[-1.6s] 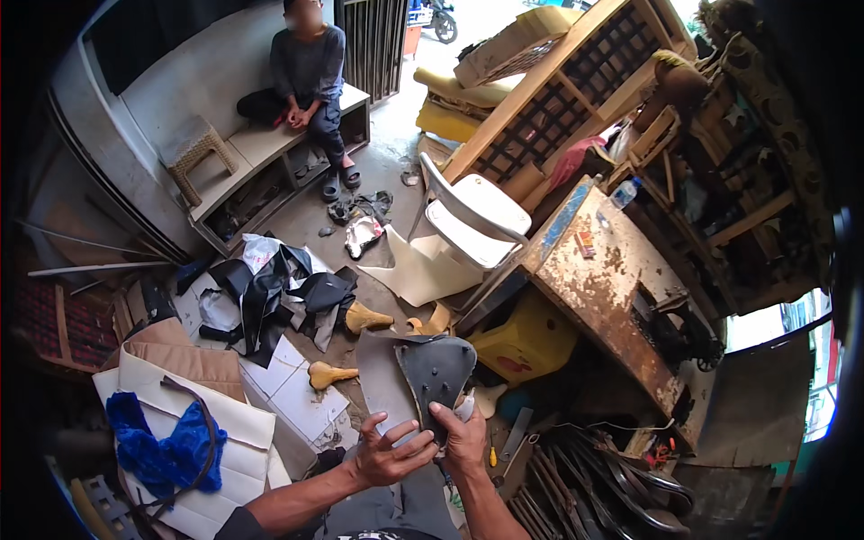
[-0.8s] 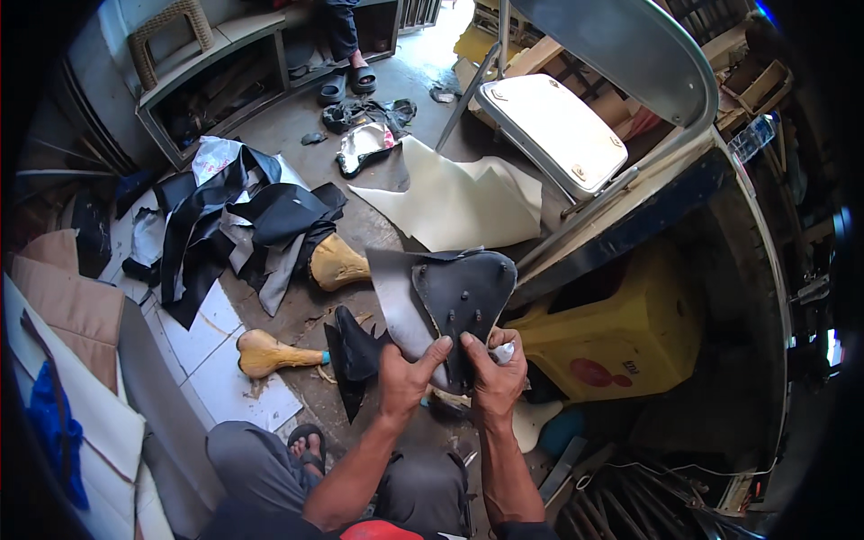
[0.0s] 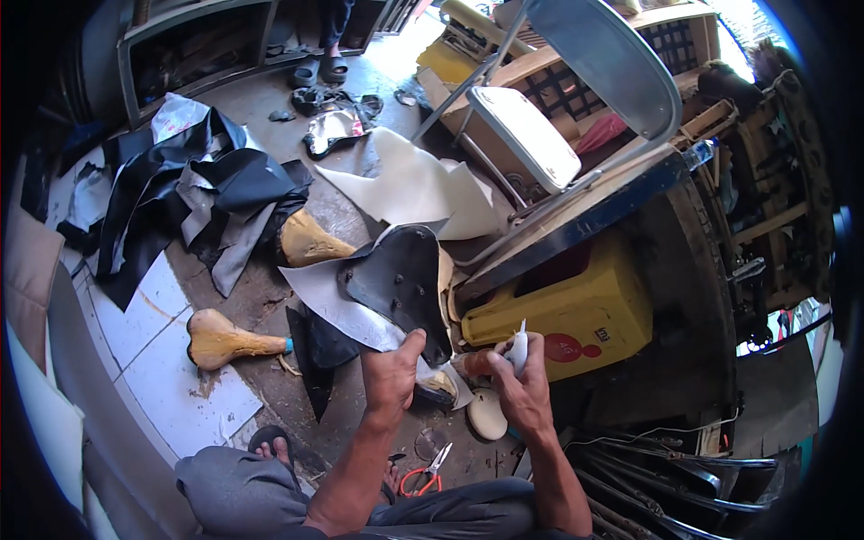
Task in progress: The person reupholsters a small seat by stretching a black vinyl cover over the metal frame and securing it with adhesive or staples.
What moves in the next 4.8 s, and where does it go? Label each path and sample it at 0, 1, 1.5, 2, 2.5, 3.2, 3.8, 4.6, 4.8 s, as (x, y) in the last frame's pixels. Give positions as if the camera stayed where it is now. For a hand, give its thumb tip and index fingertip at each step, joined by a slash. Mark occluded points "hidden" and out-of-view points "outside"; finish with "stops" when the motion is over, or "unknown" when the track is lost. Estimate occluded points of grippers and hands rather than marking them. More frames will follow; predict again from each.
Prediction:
bicycle saddle with black vinyl cover: (391, 290) (358, 303) (359, 303) (358, 304) (395, 331) (413, 339) (421, 335) (382, 390) (381, 386)
small white glue bottle: (517, 351) (451, 380) (451, 382) (475, 415) (471, 462) stops
left hand: (423, 333)/(404, 307) (390, 337)/(387, 337) (389, 337)/(385, 333) (389, 340)/(381, 325) (417, 362)/(402, 333) (436, 363)/(423, 334) (436, 358)/(433, 344) (370, 390)/(348, 378) (390, 419)/(379, 396)
right hand: (494, 352)/(508, 343) (442, 387)/(458, 374) (442, 387)/(458, 378) (473, 421)/(478, 415) (438, 403)/(423, 398) (438, 423)/(440, 417) (448, 410)/(451, 406) (402, 433)/(399, 422) (403, 426)/(399, 415)

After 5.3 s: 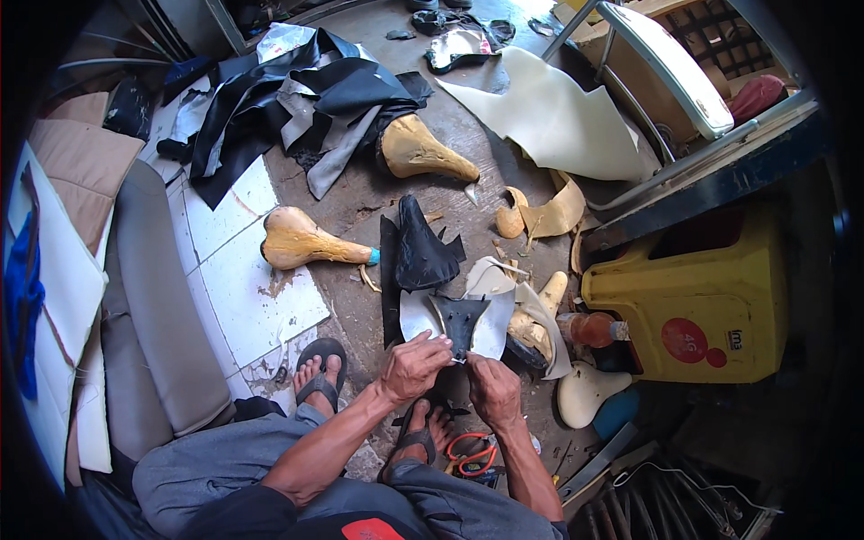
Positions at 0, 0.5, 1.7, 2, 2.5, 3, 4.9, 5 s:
bicycle saddle with black vinyl cover: (458, 324) (460, 321) (467, 314) (462, 315) (465, 313) (464, 316) (505, 333) (505, 333)
left hand: (445, 363)/(447, 354) (455, 344)/(450, 340) (454, 314)/(449, 300) (461, 351)/(464, 338) (460, 333)/(467, 323) (464, 353)/(467, 334) (444, 296)/(447, 288) (445, 297)/(448, 288)
right hand: (473, 375)/(471, 359) (473, 355)/(477, 345) (472, 342)/(477, 330) (473, 341)/(480, 328) (475, 339)/(482, 327) (473, 344)/(479, 333) (520, 357)/(526, 342) (519, 358)/(527, 342)

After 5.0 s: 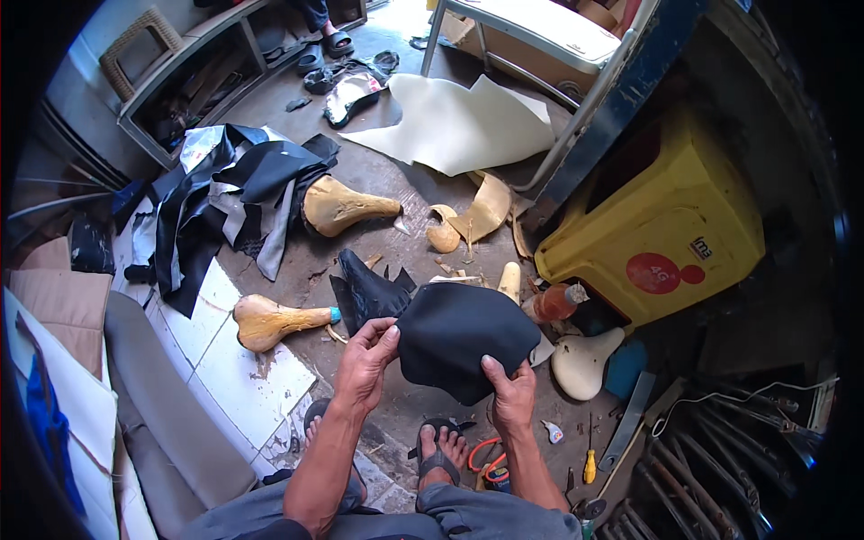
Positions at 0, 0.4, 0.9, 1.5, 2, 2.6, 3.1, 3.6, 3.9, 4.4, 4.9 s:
bicycle saddle with black vinyl cover: (463, 340) (442, 366) (419, 355) (440, 366) (446, 367) (417, 335) (419, 332) (419, 337) (418, 341) (424, 349) (430, 352)
orange-handled scissors: (487, 455) (487, 455) (487, 455) (487, 455) (487, 455) (487, 455) (499, 444) (492, 438) (492, 428) (470, 423) (502, 438)
left hand: (395, 328)/(397, 320) (388, 338)/(422, 327) (362, 339)/(403, 321) (396, 355)/(433, 334) (435, 355)/(442, 337) (384, 326)/(394, 313) (373, 320)/(391, 301) (383, 323)/(401, 312) (379, 322)/(399, 311) (385, 330)/(405, 319) (406, 336)/(418, 322)
right hand: (485, 358)/(492, 341) (468, 395)/(454, 384) (470, 397)/(449, 369) (474, 367)/(512, 324) (472, 377)/(473, 366) (515, 413)/(526, 401) (480, 449)/(508, 425) (483, 454)/(494, 431) (497, 447)/(483, 437) (481, 441)/(459, 437) (510, 435)/(522, 414)

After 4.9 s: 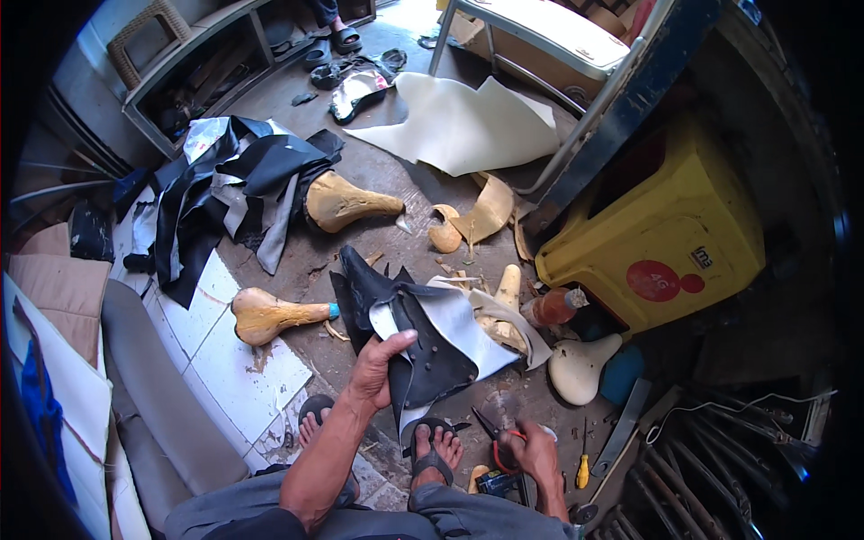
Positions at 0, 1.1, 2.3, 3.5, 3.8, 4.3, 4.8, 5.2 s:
bicycle saddle with black vinyl cover: (432, 351) (441, 381) (430, 382) (431, 374) (446, 378) (450, 390) (461, 389) (452, 384)
small white glue bottle: (549, 433) (519, 396) (469, 370) (536, 433) (549, 444) stops
left hand: (409, 334)/(421, 320) (435, 368)/(441, 353) (426, 364)/(424, 352) (431, 366)/(427, 340) (451, 390)/(445, 347) (454, 394)/(439, 358) (461, 413)/(452, 369) (446, 398)/(437, 356)
right hand: (508, 437)/(520, 417) (518, 406)/(524, 397) (471, 377)/(473, 368) (533, 419)/(549, 405) (475, 375)/(474, 367) (478, 381)/(476, 381) (493, 371)/(492, 369) (481, 380)/(488, 363)

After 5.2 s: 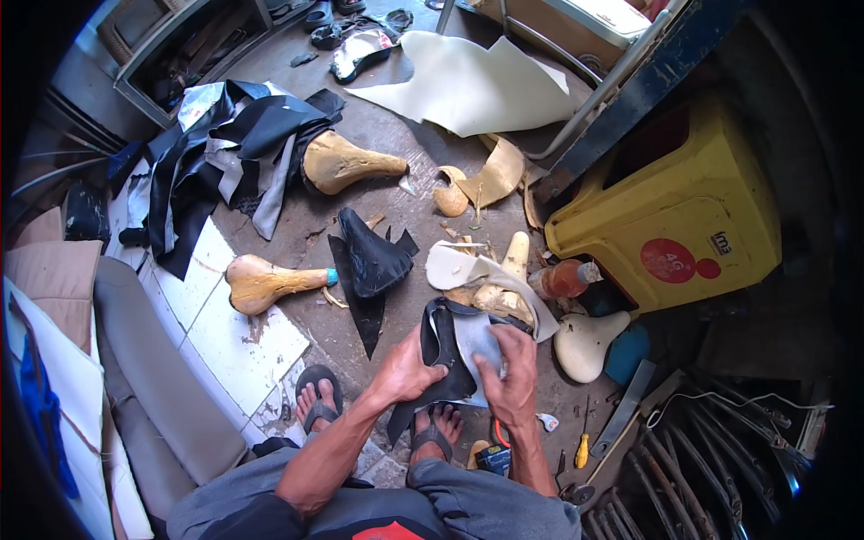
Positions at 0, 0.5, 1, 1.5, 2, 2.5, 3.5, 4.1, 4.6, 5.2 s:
bicycle saddle with black vinyl cover: (451, 356) (442, 350) (445, 355) (443, 352) (426, 347) (419, 344) (423, 338) (434, 324) (437, 327) (447, 365)
left hand: (445, 370)/(435, 325) (433, 358)/(415, 321) (435, 364)/(421, 329) (435, 367)/(413, 335) (429, 353)/(411, 311) (439, 345)/(420, 305) (437, 337)/(416, 321) (441, 334)/(403, 304) (427, 319)/(436, 307) (411, 385)/(427, 350)
right hand: (482, 353)/(490, 336) (518, 376)/(526, 371) (461, 357)/(461, 349) (452, 370)/(463, 369) (440, 379)/(448, 366) (433, 374)/(439, 347) (448, 347)/(449, 340) (464, 352)/(465, 335) (463, 345)/(476, 319) (467, 367)/(463, 338)

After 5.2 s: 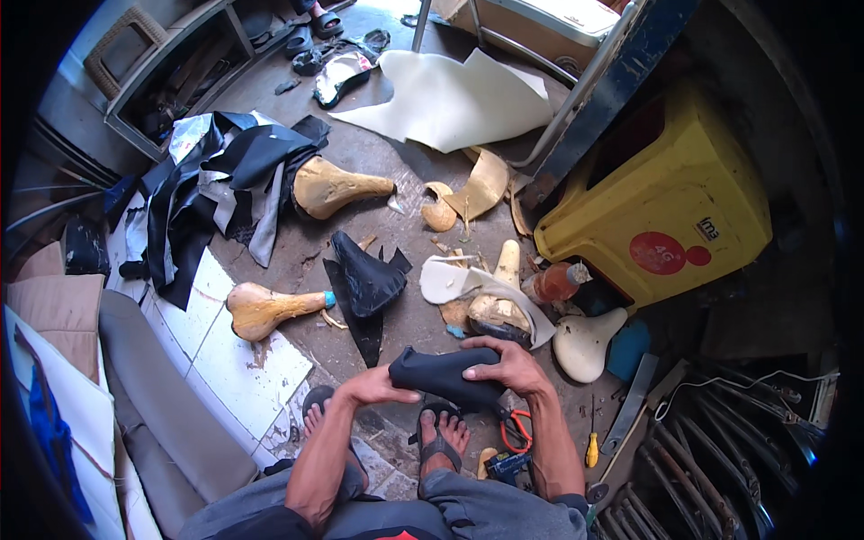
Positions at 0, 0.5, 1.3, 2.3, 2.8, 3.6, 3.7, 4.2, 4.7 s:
bicycle saddle with black vinyl cover: (448, 377) (452, 395) (458, 399) (480, 379) (479, 366) (483, 367) (483, 367) (484, 363) (481, 357)
small white glue bottle: (553, 424) (553, 424) (553, 424) (549, 421) (561, 411) (529, 407) (530, 407) (535, 409) (546, 409)
left hand: (415, 399)/(428, 363) (446, 395)/(443, 372) (452, 379)/(450, 375) (469, 401)/(479, 388) (459, 397)/(472, 385) (469, 402)/(480, 392) (469, 403)/(480, 392) (468, 400)/(478, 390) (466, 389)/(475, 382)
right hand: (467, 376)/(463, 349) (454, 396)/(460, 358) (476, 382)/(483, 372) (550, 428)/(559, 410) (551, 418)/(559, 405) (522, 415)/(532, 397) (522, 415)/(532, 396) (529, 416)/(537, 398) (538, 416)/(546, 398)

